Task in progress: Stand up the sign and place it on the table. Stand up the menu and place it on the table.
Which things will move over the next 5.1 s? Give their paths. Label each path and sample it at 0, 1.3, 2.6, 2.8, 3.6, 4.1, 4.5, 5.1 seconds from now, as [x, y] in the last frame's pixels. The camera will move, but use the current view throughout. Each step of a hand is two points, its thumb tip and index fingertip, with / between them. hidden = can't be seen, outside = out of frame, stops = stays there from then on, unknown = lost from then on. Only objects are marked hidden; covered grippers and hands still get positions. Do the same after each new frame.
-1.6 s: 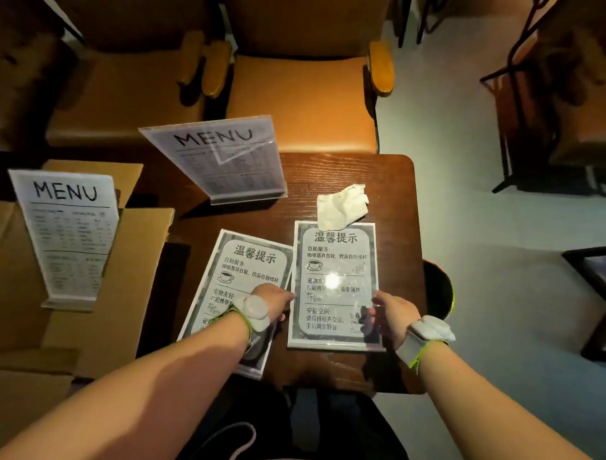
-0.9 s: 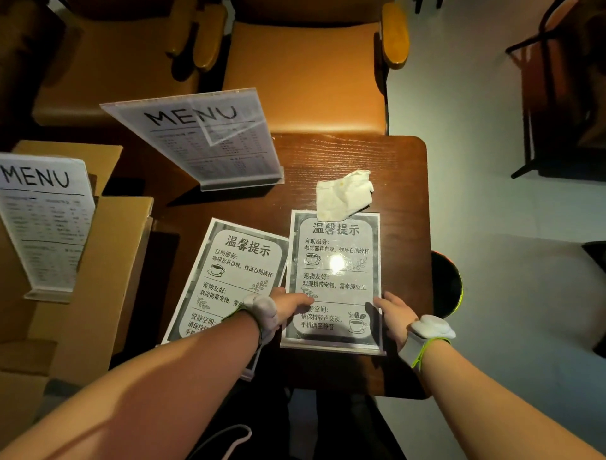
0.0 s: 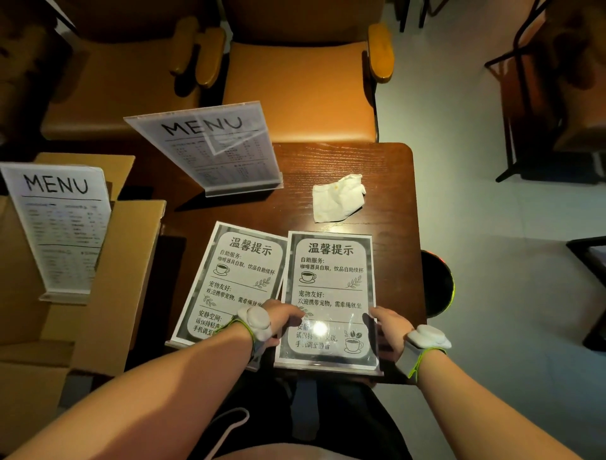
gray-bordered Chinese notice sign: [329, 299] [352, 229] [389, 108] [386, 111] [382, 121] [381, 125] [375, 126] [375, 126]
left hand: [304, 312]/[299, 314] [319, 259]/[297, 229] [360, 129]/[329, 112] [362, 132]/[335, 121] [361, 139]/[329, 129] [350, 150]/[316, 135] [324, 199]/[327, 200] [206, 249]/[210, 249]
right hand: [367, 310]/[364, 314] [395, 242]/[391, 240] [417, 136]/[415, 126] [416, 140]/[413, 127] [413, 143]/[412, 123] [413, 143]/[417, 142] [384, 195]/[382, 193] [294, 239]/[295, 241]

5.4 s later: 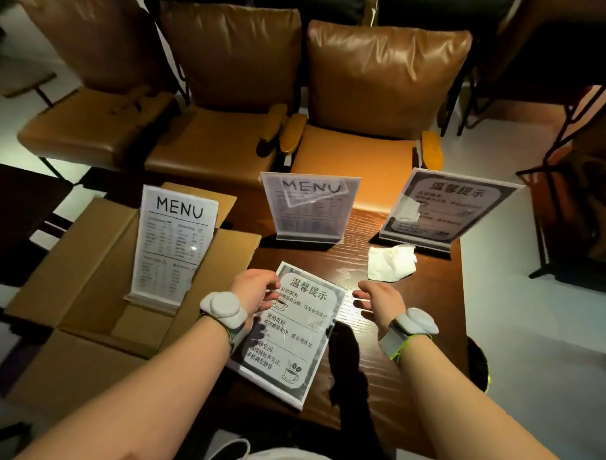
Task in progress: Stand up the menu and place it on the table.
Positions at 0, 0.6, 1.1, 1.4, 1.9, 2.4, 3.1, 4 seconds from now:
white menu in acrylic stand: [311, 209] [311, 209] [311, 209] [311, 208] [312, 206] [308, 188] [255, 189] [92, 221]
left hand: [276, 284]/[280, 283] [264, 243]/[269, 243] [269, 204]/[263, 195] [272, 204]/[273, 198] [267, 210]/[270, 208] [253, 181]/[263, 184] [185, 162]/[196, 165] [31, 185]/[44, 202]
right hand: [359, 285]/[358, 287] [355, 243]/[353, 246] [353, 209]/[362, 202] [348, 207]/[352, 196] [350, 203]/[352, 203] [355, 184]/[358, 167] [325, 174]/[308, 147] [160, 189]/[154, 189]

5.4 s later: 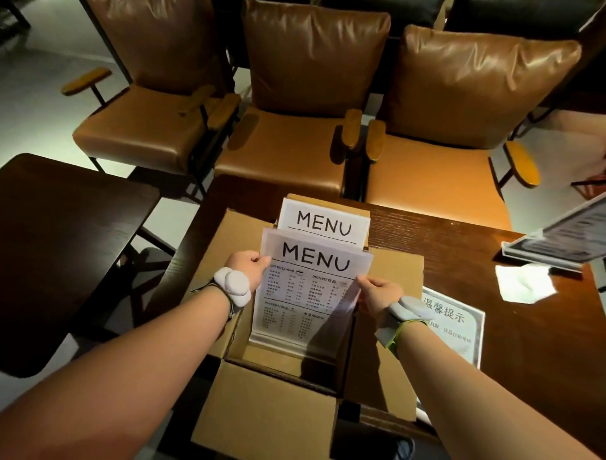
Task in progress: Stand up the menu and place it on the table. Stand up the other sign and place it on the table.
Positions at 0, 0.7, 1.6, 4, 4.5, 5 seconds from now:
white menu in acrylic stand: [305, 296] [308, 288] [305, 281] stops
gray-bordered Chinese notice sign: [450, 343] [450, 343] [450, 343] [459, 356] [468, 359] [511, 369]
left hand: [266, 258]/[256, 273] [281, 262]/[266, 254] [338, 321]/[340, 322] [414, 358]/[424, 360] unknown
right hand: [356, 276]/[354, 278] [352, 277]/[355, 275] [408, 341]/[399, 331] [496, 390]/[490, 372] [506, 393]/[494, 384] [546, 406]/[543, 399]

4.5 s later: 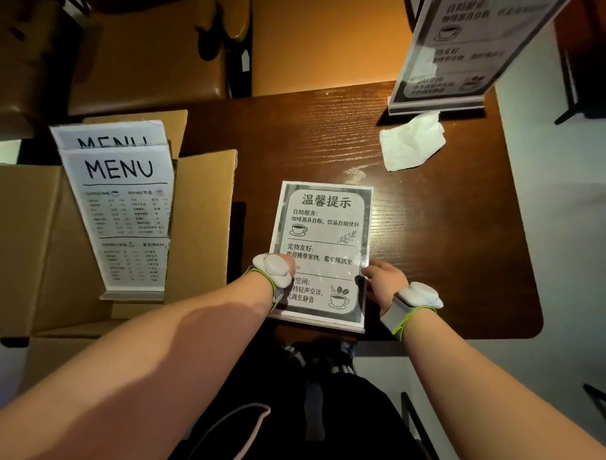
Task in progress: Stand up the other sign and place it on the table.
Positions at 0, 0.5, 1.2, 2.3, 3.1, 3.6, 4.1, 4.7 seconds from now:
gray-bordered Chinese notice sign: [322, 253] [348, 251] [359, 190] [139, 152] [34, 196] [72, 216] [115, 219] [124, 227]
right hand: [367, 277]/[364, 268] [392, 281]/[391, 275] [438, 239]/[430, 218] [190, 213]/[181, 165] [45, 270]/[79, 217] [78, 269]/[115, 223] [113, 258]/[154, 226] [111, 244]/[137, 224]

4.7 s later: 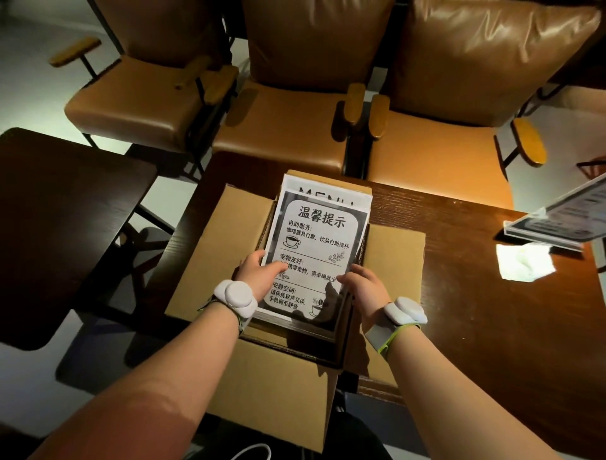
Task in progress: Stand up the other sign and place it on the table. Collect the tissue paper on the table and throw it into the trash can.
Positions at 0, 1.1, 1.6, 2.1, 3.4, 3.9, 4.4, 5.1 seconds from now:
left hand: [288, 263]/[267, 250] [298, 286]/[306, 284] [392, 313]/[399, 313] [525, 315]/[515, 314] [562, 293]/[565, 296] [564, 288]/[572, 287] [556, 288]/[534, 278] [579, 293]/[564, 281]
right hand: [336, 278]/[342, 266] [392, 310]/[387, 297] [501, 348]/[495, 331] outside outside [602, 301]/[584, 304] [566, 274]/[561, 270] [572, 284]/[560, 277]

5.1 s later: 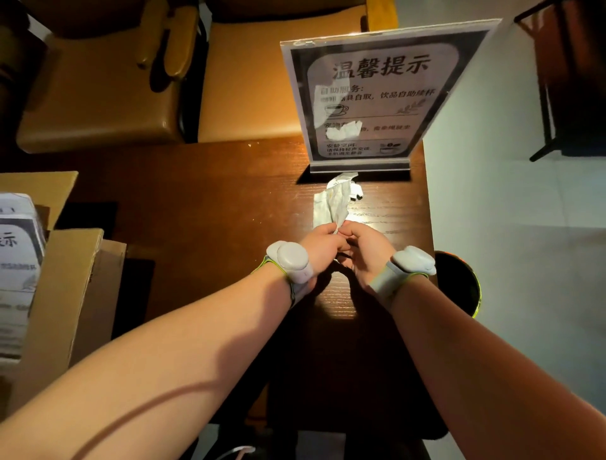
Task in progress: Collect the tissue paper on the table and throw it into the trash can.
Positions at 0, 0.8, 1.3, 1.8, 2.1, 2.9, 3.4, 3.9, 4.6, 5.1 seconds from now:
large white tissue: [331, 207] [442, 239] [498, 283] [476, 291] [464, 288] [440, 281] [440, 281] hidden hidden hidden
left hand: [343, 248]/[345, 230] [455, 280]/[449, 263] [518, 320]/[506, 304] [503, 326]/[497, 323] [489, 313]/[497, 320] [485, 306]/[492, 308] [486, 296]/[497, 300] [418, 298]/[428, 297] [327, 263]/[332, 259] [332, 227]/[329, 217]
right hand: [339, 236]/[331, 228] [448, 274]/[444, 266] [512, 315]/[504, 303] [494, 313]/[494, 314] [488, 305]/[470, 303] [488, 306]/[474, 300] [493, 303]/[486, 296] [446, 282]/[437, 278] [351, 254]/[345, 253] [362, 213]/[361, 206]

